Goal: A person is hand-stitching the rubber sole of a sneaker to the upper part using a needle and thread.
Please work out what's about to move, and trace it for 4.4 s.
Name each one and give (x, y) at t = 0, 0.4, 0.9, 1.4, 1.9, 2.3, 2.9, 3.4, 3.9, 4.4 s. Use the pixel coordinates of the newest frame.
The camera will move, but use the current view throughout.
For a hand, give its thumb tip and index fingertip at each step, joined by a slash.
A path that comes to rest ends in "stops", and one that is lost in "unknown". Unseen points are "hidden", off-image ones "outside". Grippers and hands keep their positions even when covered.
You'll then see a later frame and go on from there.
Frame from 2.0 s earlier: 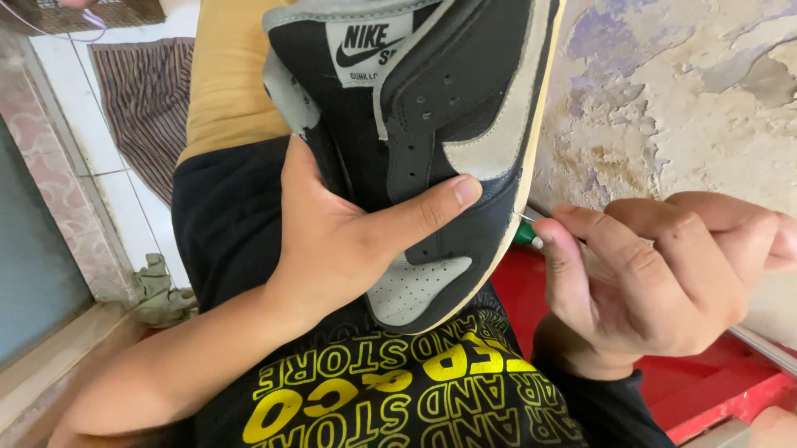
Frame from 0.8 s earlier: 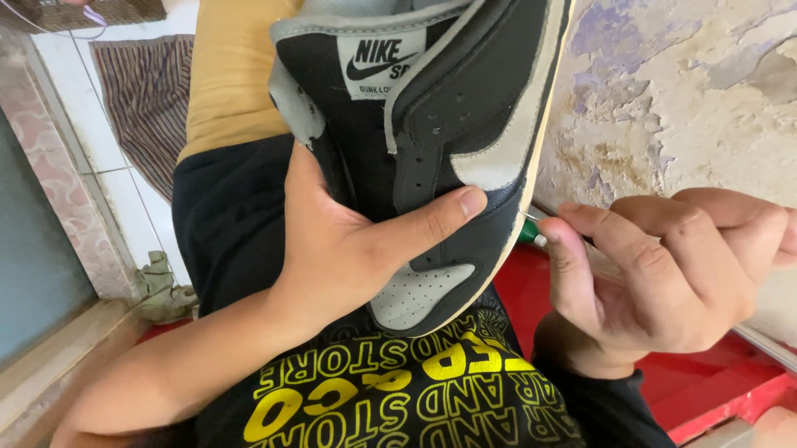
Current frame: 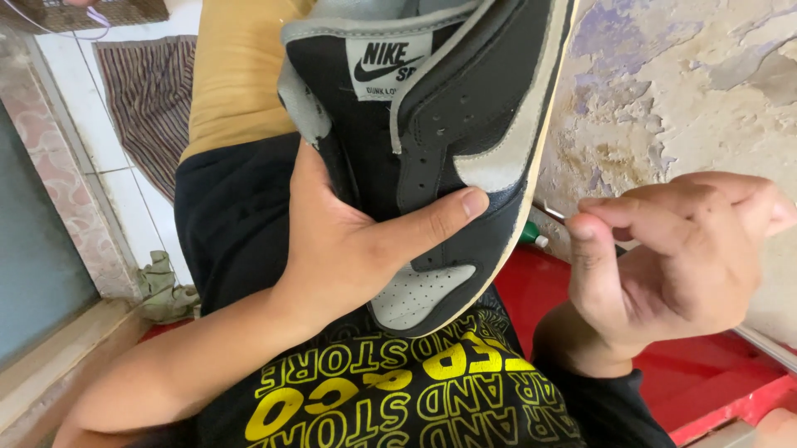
black and grey Nike sneaker: (430, 152) (431, 152) (434, 150) (436, 153) (435, 153) (434, 154) (421, 144) (457, 131) (464, 138) (456, 135)
thin metal hooked needle tool: (623, 241) (613, 243) (613, 235) (631, 224) (614, 241) (613, 245) (615, 240) (602, 249) hidden hidden
left hand: (478, 190)/(435, 113) (480, 192)/(436, 111) (481, 191)/(433, 107) (482, 194)/(429, 109) (484, 195)/(445, 118) (481, 195)/(434, 113) (492, 196)/(435, 119) (484, 234)/(407, 170) (462, 239)/(451, 174) (336, 145)/(328, 117)
right hand: (579, 208)/(589, 208) (557, 213)/(569, 211) (558, 207)/(574, 204) (581, 196)/(599, 197) (560, 211)/(569, 210) (556, 213)/(565, 208) (543, 208)/(564, 194) (545, 204)/(562, 241) (527, 216)/(569, 245) (524, 219)/(571, 259)

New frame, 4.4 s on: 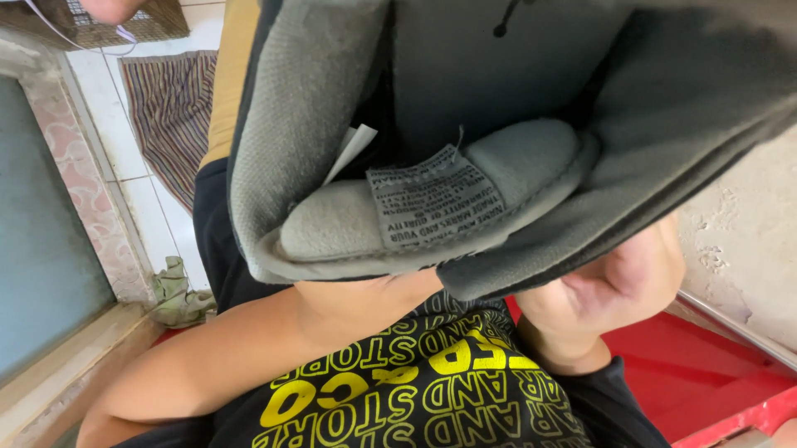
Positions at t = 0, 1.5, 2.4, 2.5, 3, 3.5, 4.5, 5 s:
black and grey Nike sneaker: (461, 143) (421, 124) (453, 102) (442, 92) (216, 23) (398, 15) (438, 285) (388, 315)
thin metal hooked needle tool: hidden (585, 202) (604, 212) (606, 206) (601, 230) (714, 176) (674, 185) (727, 233)
left hand: (345, 153)/(338, 127) (481, 206)/(419, 153) (487, 177)/(442, 87) (477, 178)/(427, 74) (385, 178)/(236, 68) unknown
right hand: (522, 220)/(567, 258) (564, 197)/(557, 190) (529, 205)/(544, 186) (548, 207)/(553, 177) (540, 219)/(542, 189) (554, 210)/(713, 152) (598, 262)/(691, 198) (713, 230)/(661, 156)

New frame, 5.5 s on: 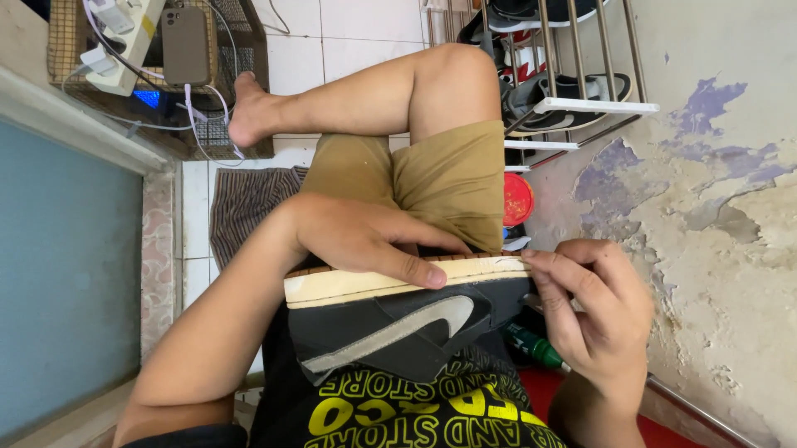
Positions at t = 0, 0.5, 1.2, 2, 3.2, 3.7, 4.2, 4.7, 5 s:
thin metal hooked needle tool: (567, 261) (561, 272) (556, 270) (552, 270) (551, 270) (550, 288) (546, 281) (522, 268) (533, 278)
left hand: (439, 282)/(473, 262) (433, 293)/(471, 264) (425, 296)/(466, 261) (425, 300)/(465, 266) (427, 300)/(463, 260) (432, 299)/(464, 260) (452, 292)/(475, 262) stops
right hand: (540, 268)/(532, 256) (535, 272)/(516, 263) (533, 273)/(509, 268) (530, 271)/(507, 269) (530, 275)/(506, 273) (517, 281)/(509, 268) (491, 279)/(500, 266) (492, 277)/(499, 275) (495, 275)/(499, 266)

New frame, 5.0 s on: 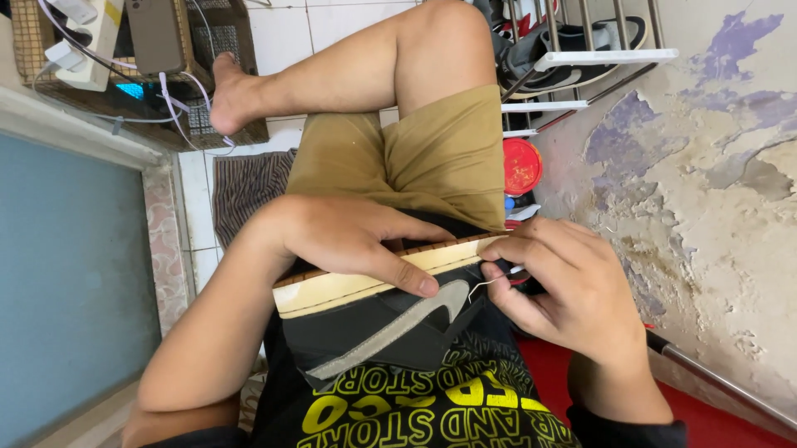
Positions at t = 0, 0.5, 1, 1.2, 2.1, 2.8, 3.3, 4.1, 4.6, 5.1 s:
black and grey Nike sneaker: (398, 309) (400, 310) (397, 311) (395, 311) (408, 321) (521, 235) (441, 229) (327, 219) (338, 214) (341, 220)
thin metal hooked needle tool: (529, 264) (546, 270) (514, 252) (518, 254) (558, 274) (638, 140) (603, 174) (521, 255) stops
left hand: (434, 291)/(457, 243) (437, 294)/(460, 248) (432, 299)/(457, 252) (430, 297)/(457, 254) (433, 327)/(453, 247) (491, 323)/(471, 158) (378, 210)/(417, 131) (248, 296)/(236, 101) (263, 272)/(272, 128) (268, 280)/(257, 107)
right hand: (488, 262)/(491, 251) (476, 274)/(483, 257) (472, 257)/(480, 260) (475, 258)/(481, 258) (482, 284)/(503, 256) (598, 162)/(647, 48) (616, 189)/(535, 123) (410, 294)/(396, 293) (405, 278)/(399, 285) (411, 280)/(403, 285)

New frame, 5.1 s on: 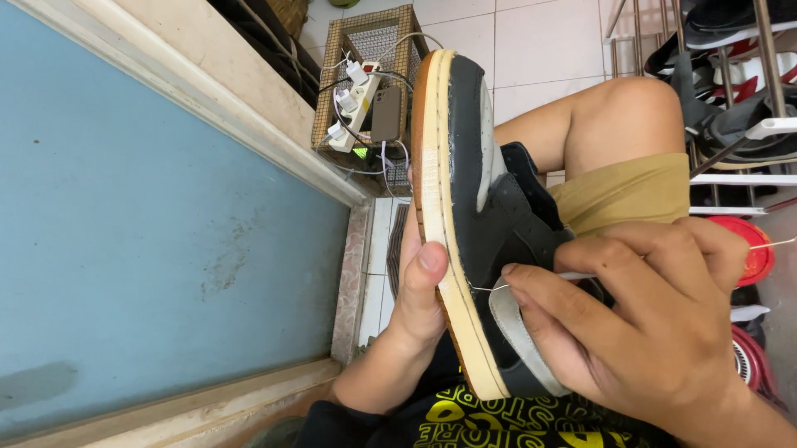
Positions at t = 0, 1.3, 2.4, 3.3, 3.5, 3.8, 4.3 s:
black and grey Nike sneaker: (483, 230) (479, 233) (485, 217) (498, 224) (508, 236) (499, 241) (500, 245)
thin metal hooked needle tool: (616, 269) (612, 273) (604, 326) (615, 296) (649, 303) (664, 306) (634, 299)
left hand: (434, 246)/(446, 159) (437, 250)/(463, 141) (478, 278)/(405, 158) (483, 283)/(436, 157) (466, 262)/(461, 154) (446, 255)/(476, 155) (452, 249)/(490, 165)
right hand: (524, 275)/(517, 276) (522, 279)/(522, 283) (508, 283)/(527, 293) (544, 289)/(559, 297) (580, 288)/(587, 297) (595, 289)/(598, 301) (567, 315)/(570, 276)

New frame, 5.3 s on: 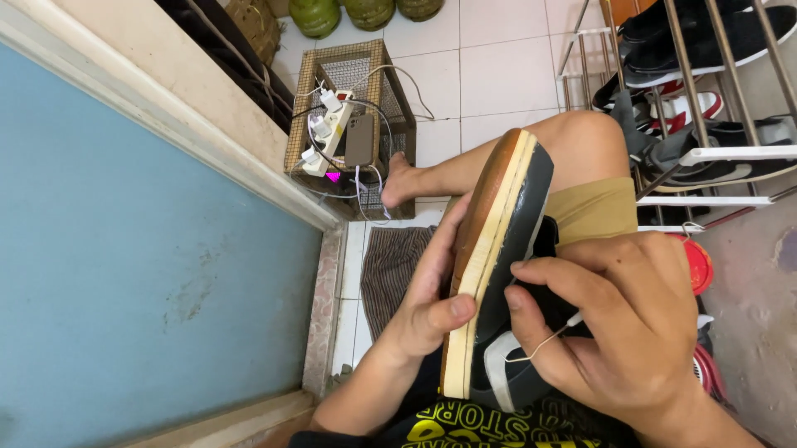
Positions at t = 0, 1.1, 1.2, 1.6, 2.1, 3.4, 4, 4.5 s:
black and grey Nike sneaker: (501, 268) (467, 300) (469, 305) (472, 309) (473, 309) (479, 314) (487, 317) (485, 322)
thin metal hooked needle tool: (595, 302) (633, 258) (614, 253) (613, 258) (615, 258) (624, 268) (645, 268) (647, 271)
left hand: (469, 297)/(476, 191) (429, 266)/(476, 226) (429, 266)/(477, 227) (431, 259)/(482, 221) (436, 283)/(498, 241) (444, 290)/(508, 250) (455, 294)/(518, 247) (453, 297)/(528, 237)
right hand: (512, 279)/(524, 264) (559, 266)/(557, 263) (552, 263)/(531, 252) (563, 262)/(520, 254) (568, 262)/(524, 252) (565, 275)/(538, 258) (577, 268)/(567, 261) (585, 266)/(561, 269)

